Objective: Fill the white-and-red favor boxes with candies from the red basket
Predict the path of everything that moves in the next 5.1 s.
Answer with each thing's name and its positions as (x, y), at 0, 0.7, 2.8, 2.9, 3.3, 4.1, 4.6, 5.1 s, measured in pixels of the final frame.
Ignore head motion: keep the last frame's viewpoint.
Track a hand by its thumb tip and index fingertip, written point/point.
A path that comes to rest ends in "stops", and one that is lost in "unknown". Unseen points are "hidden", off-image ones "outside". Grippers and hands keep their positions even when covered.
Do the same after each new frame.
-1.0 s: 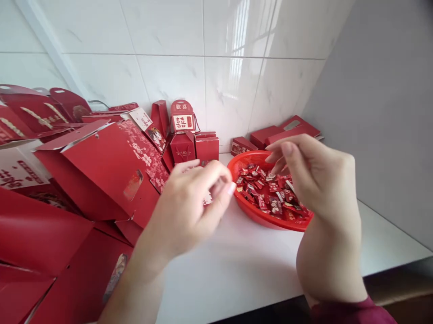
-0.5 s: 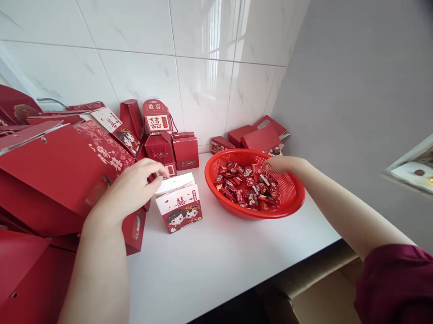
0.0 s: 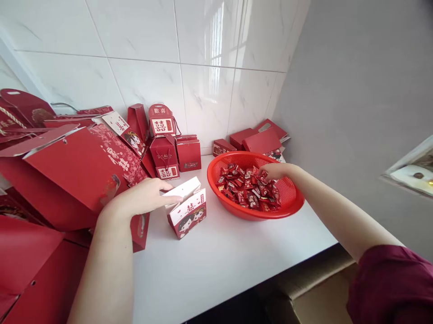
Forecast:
white-and-red favor box with two cartoon faces: (187, 211) (183, 216) (187, 219) (186, 219) (186, 221) (189, 216) (200, 209) (206, 218)
left hand: (183, 198)/(177, 201) (184, 197)/(193, 188) (182, 207)/(198, 196) (182, 207)/(199, 197) (179, 215)/(199, 193) (181, 208)/(203, 201) (200, 198)/(213, 196) (206, 210)/(222, 199)
right hand: (267, 181)/(260, 177) (212, 177)/(201, 167) (264, 181)/(258, 176) (260, 175)/(257, 175) (224, 156)/(226, 160) (247, 172)/(244, 174) (251, 208)/(240, 191) (246, 201)/(236, 195)

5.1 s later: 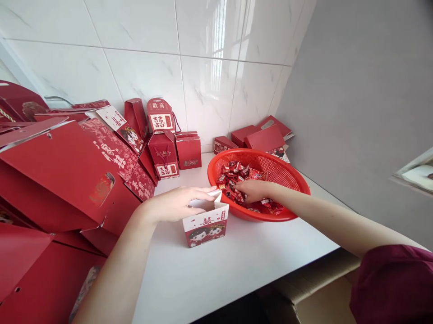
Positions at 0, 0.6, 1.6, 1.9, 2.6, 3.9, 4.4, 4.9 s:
white-and-red favor box with two cartoon faces: (206, 221) (207, 229) (220, 221) (214, 211) (218, 216) hidden (194, 211) (192, 210)
left hand: (206, 211)/(223, 200) (201, 224)/(225, 204) (206, 226)/(227, 214) (197, 219)/(219, 203) (199, 220)/(224, 203) unknown
right hand: (247, 201)/(237, 194) (242, 190)/(239, 186) (238, 184)/(237, 183) (238, 183)/(236, 182) (240, 186)/(239, 182) (236, 168)/(221, 167) (202, 168)/(209, 173) (207, 167)/(197, 170)

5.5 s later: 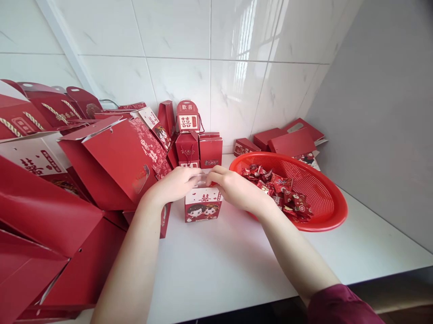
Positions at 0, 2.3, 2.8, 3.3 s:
white-and-red favor box with two cartoon faces: (203, 202) (205, 207) (207, 190) (211, 165)
left hand: (204, 178)/(206, 185) (211, 187)/(199, 195) (194, 186)/(191, 177) (190, 193)/(192, 178)
right hand: (222, 184)/(209, 188) (215, 189)/(213, 191) (214, 174)/(212, 174) (209, 159)/(214, 153)

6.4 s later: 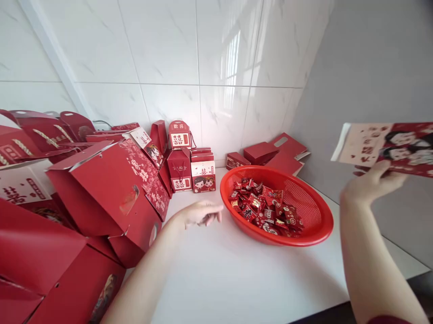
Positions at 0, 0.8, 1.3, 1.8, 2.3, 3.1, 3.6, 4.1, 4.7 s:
white-and-red favor box with bride and groom: (389, 148) (201, 249) (198, 297) (188, 246) (194, 253) (199, 256) (191, 200) (192, 202) (190, 213)
right hand: (378, 163)/(383, 151) (209, 215)/(213, 225) (210, 258)/(186, 259) (209, 233)/(187, 221) (200, 231)/(209, 234) (205, 232)/(201, 222) (202, 208)/(204, 209) (218, 194)/(210, 192) (210, 207)/(206, 204)

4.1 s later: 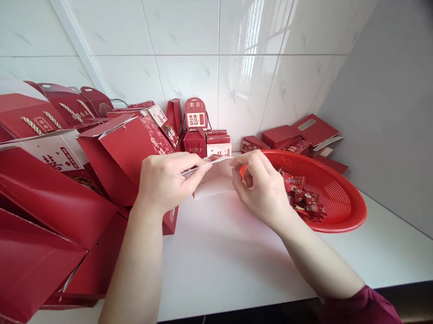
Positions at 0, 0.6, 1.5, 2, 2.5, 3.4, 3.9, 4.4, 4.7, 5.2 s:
white-and-red favor box with bride and groom: (214, 177) (209, 190) (218, 191) (215, 191) (216, 192) (219, 201) (225, 208) (227, 210) stops
left hand: (207, 165)/(204, 171) (214, 177)/(204, 187) (199, 194)/(215, 175) (192, 195)/(210, 163) (205, 185)/(218, 168) (208, 180)/(217, 184) (215, 198)/(231, 184) (219, 198)/(237, 191) (220, 196)/(238, 192) (224, 196)/(238, 194)
right hand: (242, 171)/(233, 169) (229, 186)/(224, 183) (241, 185)/(238, 190) (236, 188)/(235, 190) (229, 193)/(231, 197) (318, 192)/(312, 202) (296, 215)/(282, 198) (294, 195)/(279, 190) (290, 195)/(272, 187) (279, 202)/(283, 201)

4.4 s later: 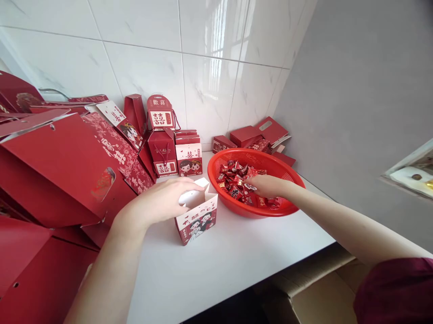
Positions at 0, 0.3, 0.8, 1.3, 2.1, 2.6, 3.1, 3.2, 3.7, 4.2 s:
white-and-red favor box with bride and groom: (196, 214) (198, 214) (198, 211) (195, 217) (188, 226) (186, 215) (189, 181) (190, 184) (190, 216) (187, 216)
red-and-white wrapped candy: hidden hidden (243, 194) (229, 179) (181, 194) (200, 189) (214, 172) (211, 172) (192, 176) (180, 189)
left hand: (187, 203)/(205, 193) (188, 201)/(206, 195) (192, 200)/(207, 196) (193, 205)/(210, 183) (182, 208)/(177, 209) (165, 201)/(154, 204) (170, 168)/(165, 178) (173, 171)/(165, 182) (175, 194)/(170, 201) (167, 192)/(172, 193)
right hand: (257, 190)/(245, 187) (254, 191)/(239, 186) (245, 198)/(248, 197) (219, 178)/(218, 171) (178, 202)/(189, 201) (200, 191)/(196, 194) (209, 173)/(201, 168) (208, 175)/(204, 173) (194, 184)/(202, 189) (181, 193)/(177, 190)

